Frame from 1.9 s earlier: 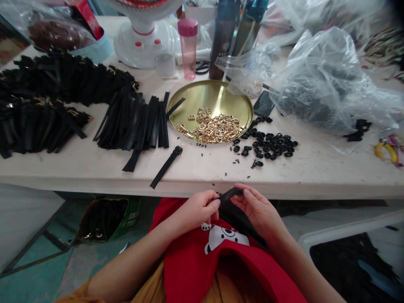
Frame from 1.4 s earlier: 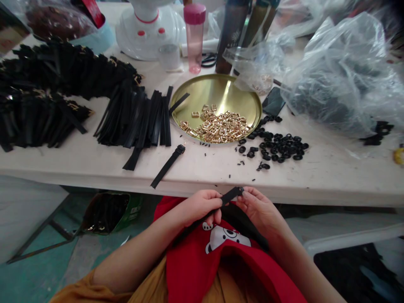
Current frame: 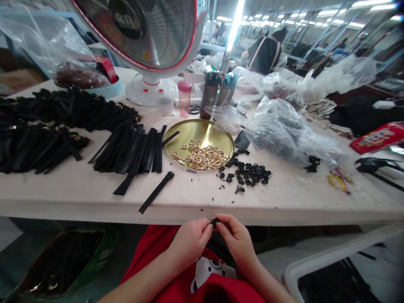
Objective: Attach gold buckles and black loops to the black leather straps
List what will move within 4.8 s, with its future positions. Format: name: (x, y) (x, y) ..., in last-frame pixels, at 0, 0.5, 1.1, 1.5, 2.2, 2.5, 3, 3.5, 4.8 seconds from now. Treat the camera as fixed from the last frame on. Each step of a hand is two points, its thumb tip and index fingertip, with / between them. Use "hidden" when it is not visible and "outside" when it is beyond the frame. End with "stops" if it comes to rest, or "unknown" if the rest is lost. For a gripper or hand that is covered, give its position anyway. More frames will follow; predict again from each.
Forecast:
black leather strap: (211, 223) (209, 215) (197, 191) (192, 185) (192, 207) (194, 208) (200, 205) (206, 201) (206, 212)
small black loop: (215, 221) (206, 217) hidden hidden hidden hidden hidden hidden hidden
gold buckle: hidden hidden hidden hidden hidden (208, 195) (207, 197) (202, 203) (201, 211)
left hand: (211, 226)/(210, 237) (205, 221)/(209, 206) (195, 191)/(197, 201) (192, 187)/(194, 195) (200, 209)/(201, 210) (195, 209)/(195, 217) (203, 208)/(201, 217) (204, 206)/(202, 217) (202, 214)/(199, 221)
right hand: (217, 224)/(215, 220) (214, 215)/(213, 219) (218, 165)/(216, 166) unknown

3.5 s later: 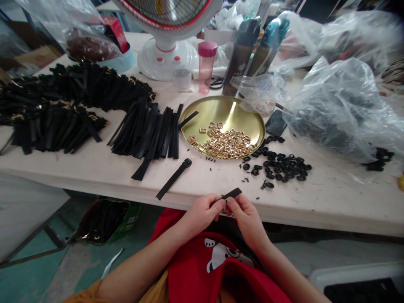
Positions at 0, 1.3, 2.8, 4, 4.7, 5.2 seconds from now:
black leather strap: (227, 196) (227, 207) (231, 197) (233, 215) hidden hidden
gold buckle: (223, 198) (221, 205) (234, 195) hidden hidden hidden
small black loop: hidden hidden (272, 172) (244, 213) hidden hidden
left hand: (225, 201)/(222, 212) (223, 209)/(219, 216) (232, 198)/(233, 201) (235, 218)/(236, 221) unknown
right hand: (227, 198)/(227, 204) (225, 210)/(227, 212) (276, 172)/(274, 174) (253, 215)/(242, 206) unknown

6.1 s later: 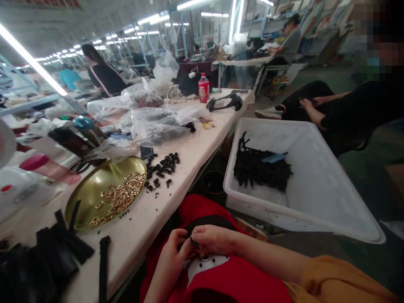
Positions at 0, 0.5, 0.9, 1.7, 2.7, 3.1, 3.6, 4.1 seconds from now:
black leather strap: (191, 242) (199, 231) (193, 242) (195, 242) (185, 266) (185, 268) (177, 257) (163, 241)
gold buckle: (193, 237) (207, 220) (201, 231) (209, 229) (197, 243) (200, 248) (192, 240) (171, 225)
small black loop: (184, 233) (201, 231) (195, 244) (198, 241) (191, 256) (190, 260) (182, 252) (168, 237)
left hand: (191, 240)/(188, 237) (202, 235)/(200, 235) (197, 242)/(195, 244) (198, 248)/(197, 246) (192, 269)/(195, 261) (188, 270)/(192, 265) (179, 259)/(185, 266) (162, 246)/(168, 252)
right hand: (193, 239)/(194, 243) (202, 223)/(207, 221) (195, 240)/(196, 235) (199, 235)/(200, 237) (190, 248)/(191, 247) (192, 254)/(190, 251) (185, 249)/(180, 242) (170, 230)/(166, 226)

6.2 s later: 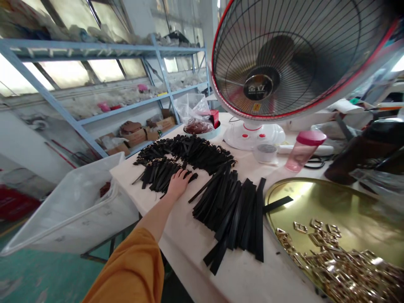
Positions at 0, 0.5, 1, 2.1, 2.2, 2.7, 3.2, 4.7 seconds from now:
black leather strap: (172, 187) (181, 186) stops
black leather strap: hidden hidden (254, 187) outside outside outside outside outside

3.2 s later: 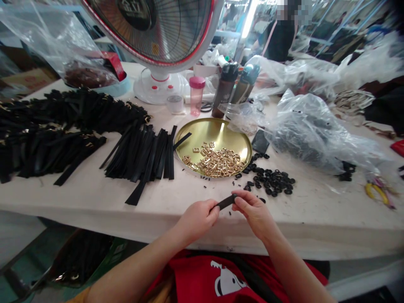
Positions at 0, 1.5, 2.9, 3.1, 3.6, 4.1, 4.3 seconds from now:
black leather strap: (218, 206) (201, 200) (217, 202) (221, 209) (230, 212) stops
gold buckle: hidden (216, 184) (238, 194) (234, 201) (228, 215) (226, 217) (223, 216)
left hand: (220, 208)/(220, 217) (215, 183)/(212, 190) (219, 204)/(219, 212) (221, 212)/(219, 219) (230, 216)/(227, 227) (229, 220)/(226, 231) (226, 220)/(225, 231)
right hand: (234, 199)/(234, 194) (215, 189)/(218, 192) (240, 195)/(240, 190) (238, 200)/(236, 194) (235, 209)/(232, 217) (231, 216)/(229, 220) (232, 216)/(228, 217)

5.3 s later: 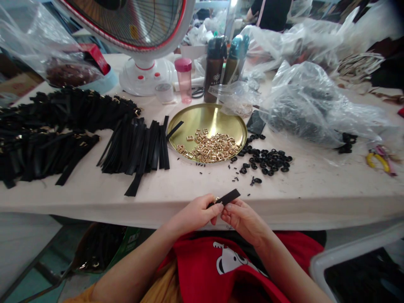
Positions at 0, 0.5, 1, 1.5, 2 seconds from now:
black leather strap: (222, 200) (224, 202) (224, 202) (225, 202) (230, 192)
gold buckle: (217, 199) (219, 200) (218, 203) (220, 203) (226, 192)
left hand: (222, 206)/(219, 215) (221, 209)/(221, 215) (221, 209)/(219, 218) (224, 208)/(217, 218) (230, 198)/(225, 206)
right hand: (225, 206)/(224, 201) (225, 207)/(225, 202) (224, 204)/(226, 210) (226, 204)/(229, 205) (231, 194)/(231, 195)

